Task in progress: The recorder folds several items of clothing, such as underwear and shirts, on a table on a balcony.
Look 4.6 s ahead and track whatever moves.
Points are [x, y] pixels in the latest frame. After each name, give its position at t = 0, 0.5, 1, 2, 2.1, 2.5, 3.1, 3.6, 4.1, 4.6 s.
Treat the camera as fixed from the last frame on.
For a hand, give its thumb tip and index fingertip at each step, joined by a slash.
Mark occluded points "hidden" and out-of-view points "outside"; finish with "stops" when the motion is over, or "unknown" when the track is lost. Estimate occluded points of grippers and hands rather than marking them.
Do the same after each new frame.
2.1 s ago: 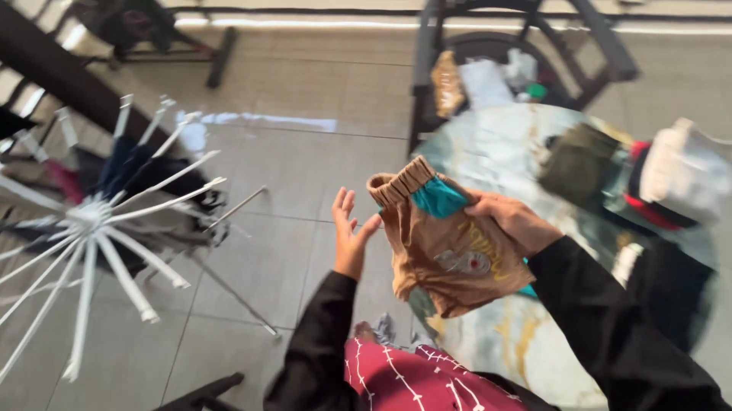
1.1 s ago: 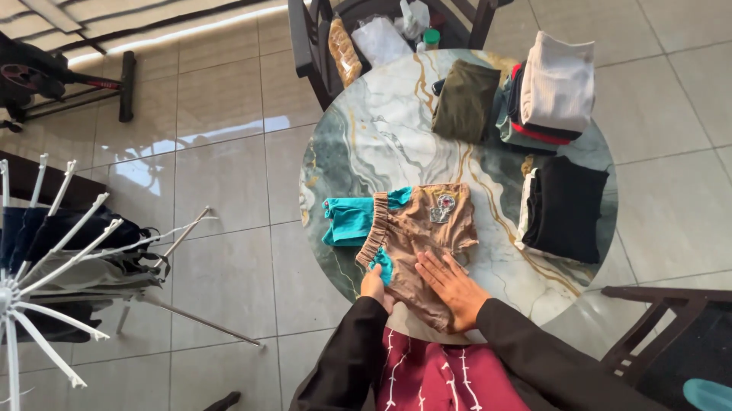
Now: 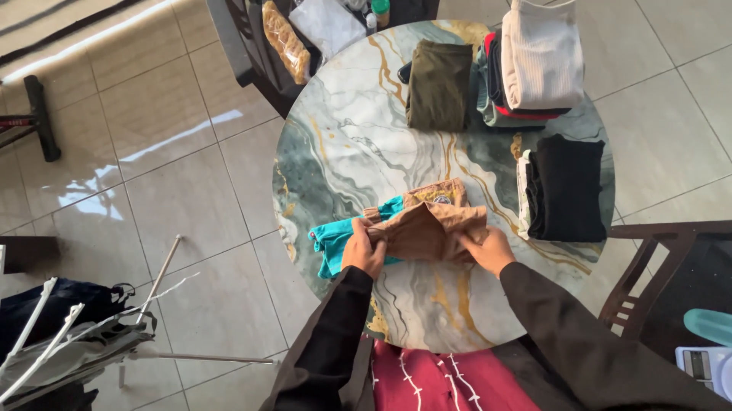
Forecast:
tan shorts with turquoise pockets: [423, 226] [420, 219] [421, 212] [465, 212] [471, 213] [443, 244] [439, 264] [441, 252] [439, 257] [434, 247]
left hand: [385, 240]/[371, 226] [373, 227]/[357, 209] [402, 240]/[394, 206] [425, 214]/[418, 194] [437, 210]/[427, 190] [404, 261]/[416, 237] [435, 300]/[427, 261] [422, 271]/[417, 269] [416, 271]/[397, 261] [412, 257]/[393, 245]
right hand: [457, 239]/[467, 242] [468, 198]/[479, 200] [407, 244]/[410, 193] [410, 263]/[440, 216] [409, 262]/[446, 214] [471, 262]/[455, 250] [455, 275]/[448, 259] [453, 263]/[470, 267] [453, 262]/[480, 246] [453, 245]/[476, 238]

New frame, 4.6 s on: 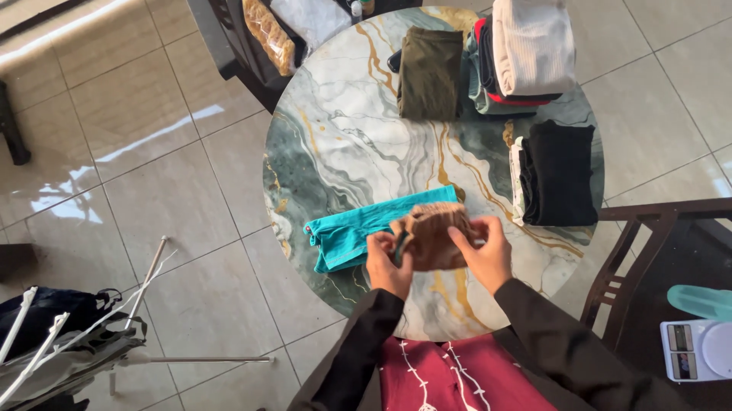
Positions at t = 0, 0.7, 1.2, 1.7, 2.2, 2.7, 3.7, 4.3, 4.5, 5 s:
tan shorts with turquoise pockets: [432, 236] [418, 219] [421, 221] [412, 215] [419, 219] [420, 226] [322, 261] [362, 207] [341, 230] [522, 150]
turquoise shirt: [364, 231] [364, 231] [364, 231] [364, 231] [364, 231] [364, 231] [339, 259] [356, 238] [362, 229] [553, 203]
left hand: [411, 247]/[391, 237] [412, 234]/[419, 208] [418, 245]/[412, 206] [399, 229]/[394, 186] [419, 252]/[426, 233] [430, 269]/[417, 217] [371, 288]/[365, 295] [365, 264]/[351, 243] [336, 251]/[351, 232] [515, 199]/[502, 168]
right hand: [450, 233]/[473, 225] [432, 210]/[446, 200] [431, 216]/[451, 201] [434, 216]/[423, 203] [457, 226]/[450, 222] [462, 212]/[453, 225] [355, 277]/[350, 246] [375, 247]/[380, 237] [385, 250]/[388, 230] [565, 202]/[589, 174]

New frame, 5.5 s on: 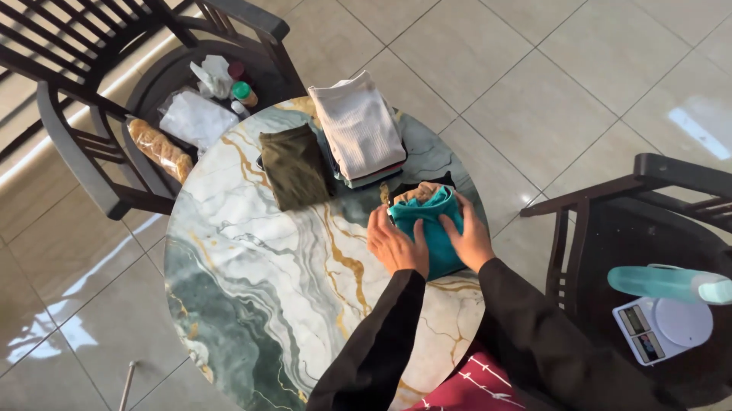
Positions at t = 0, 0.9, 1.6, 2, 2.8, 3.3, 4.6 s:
turquoise shirt: [431, 231] [432, 226] [446, 225] stops
left hand: [419, 220]/[384, 204] [436, 227]/[428, 194] [416, 208]/[393, 179] [346, 272]/[326, 256] outside outside outside
right hand: [440, 218]/[454, 192] [430, 219]/[434, 181] [420, 207]/[422, 175] [389, 219]/[386, 183] outside outside outside

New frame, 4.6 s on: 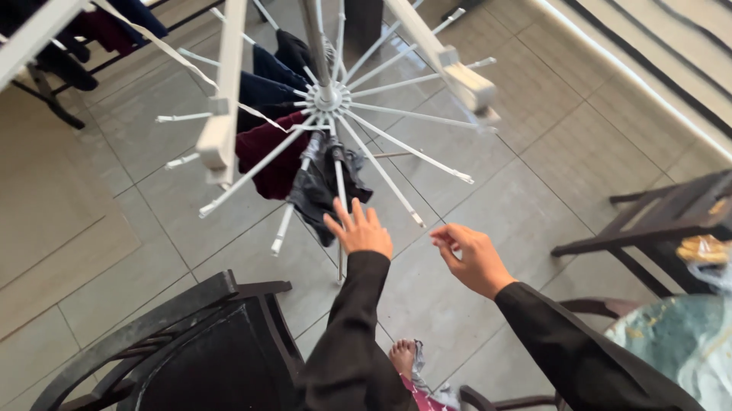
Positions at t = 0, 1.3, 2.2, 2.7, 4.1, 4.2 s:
dark gray briefs with lettered waistband: [343, 183] [405, 223] outside outside outside outside
left hand: [385, 231]/[367, 211] [399, 227]/[357, 206] [658, 345]/[660, 339] outside [715, 343]/outside [714, 335]/[730, 346]
right hand: [437, 244]/[433, 237] [429, 227]/[439, 228] outside outside outside outside

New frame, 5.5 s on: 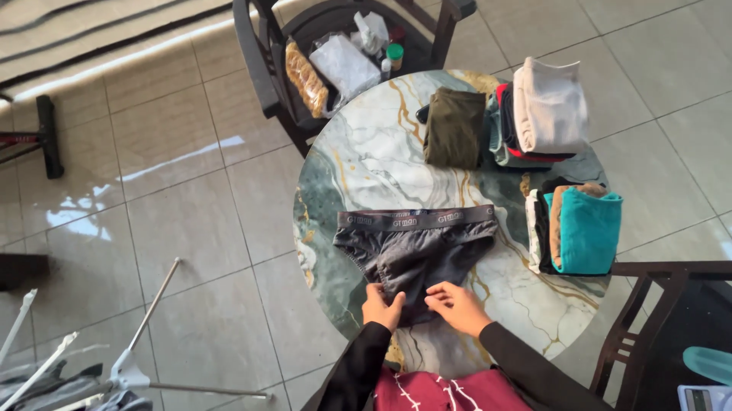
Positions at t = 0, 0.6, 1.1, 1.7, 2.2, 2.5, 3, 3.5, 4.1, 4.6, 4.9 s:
dark gray briefs with lettered waistband: [414, 253] [417, 255] [419, 254] [417, 244] [419, 238] [420, 235] [417, 239] [416, 239] [414, 240] [387, 230] [385, 231]
left hand: [399, 293]/[378, 286] [402, 299]/[394, 285] [398, 276]/[417, 249] [410, 328]/[420, 277] [409, 273]/[398, 278] [401, 281]/[406, 261] [387, 277]/[397, 261] [380, 230]/[371, 233] [443, 263]/[443, 228] [428, 248]/[410, 201] [413, 250]/[412, 217]
right hand: [429, 301]/[432, 295] [424, 308]/[427, 308] [430, 318]/[443, 320] [439, 315]/[427, 288] [433, 257]/[442, 250] [428, 294]/[418, 262] [453, 271]/[437, 257] [452, 223]/[464, 228] [481, 248]/[509, 257] [424, 254]/[427, 246] [417, 251]/[417, 242]

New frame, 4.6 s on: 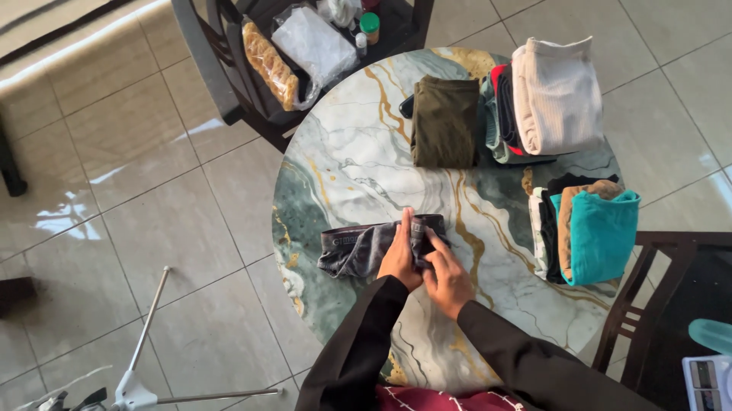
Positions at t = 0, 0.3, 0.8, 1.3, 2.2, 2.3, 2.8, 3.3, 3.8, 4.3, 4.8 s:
dark gray briefs with lettered waistband: [383, 247] [379, 246] [379, 248] [369, 247] [338, 263] [338, 262] [362, 255] [391, 114] [387, 101] [374, 184] hidden
white rotating drying rack: [34, 402] [34, 402] [34, 402] [34, 402] [34, 402] [34, 402] [34, 402] [34, 402] [34, 402] [34, 402] outside
left hand: [429, 262]/[405, 212] [412, 262]/[409, 228] [411, 248]/[399, 222] [388, 251]/[385, 238] [348, 247]/[337, 247] [343, 250]/[325, 250] [367, 245]/[350, 238] [373, 280]/[342, 276] [369, 321]/[339, 324] outside outside
right hand: [426, 269]/[429, 260] [417, 263]/[416, 253] [412, 250]/[425, 234] [400, 275]/[392, 247] [362, 283]/[352, 263] [369, 263]/[373, 243] [377, 250]/[378, 242] [392, 108]/[405, 95] [371, 137]/[365, 111] [324, 332]/[294, 316] outside

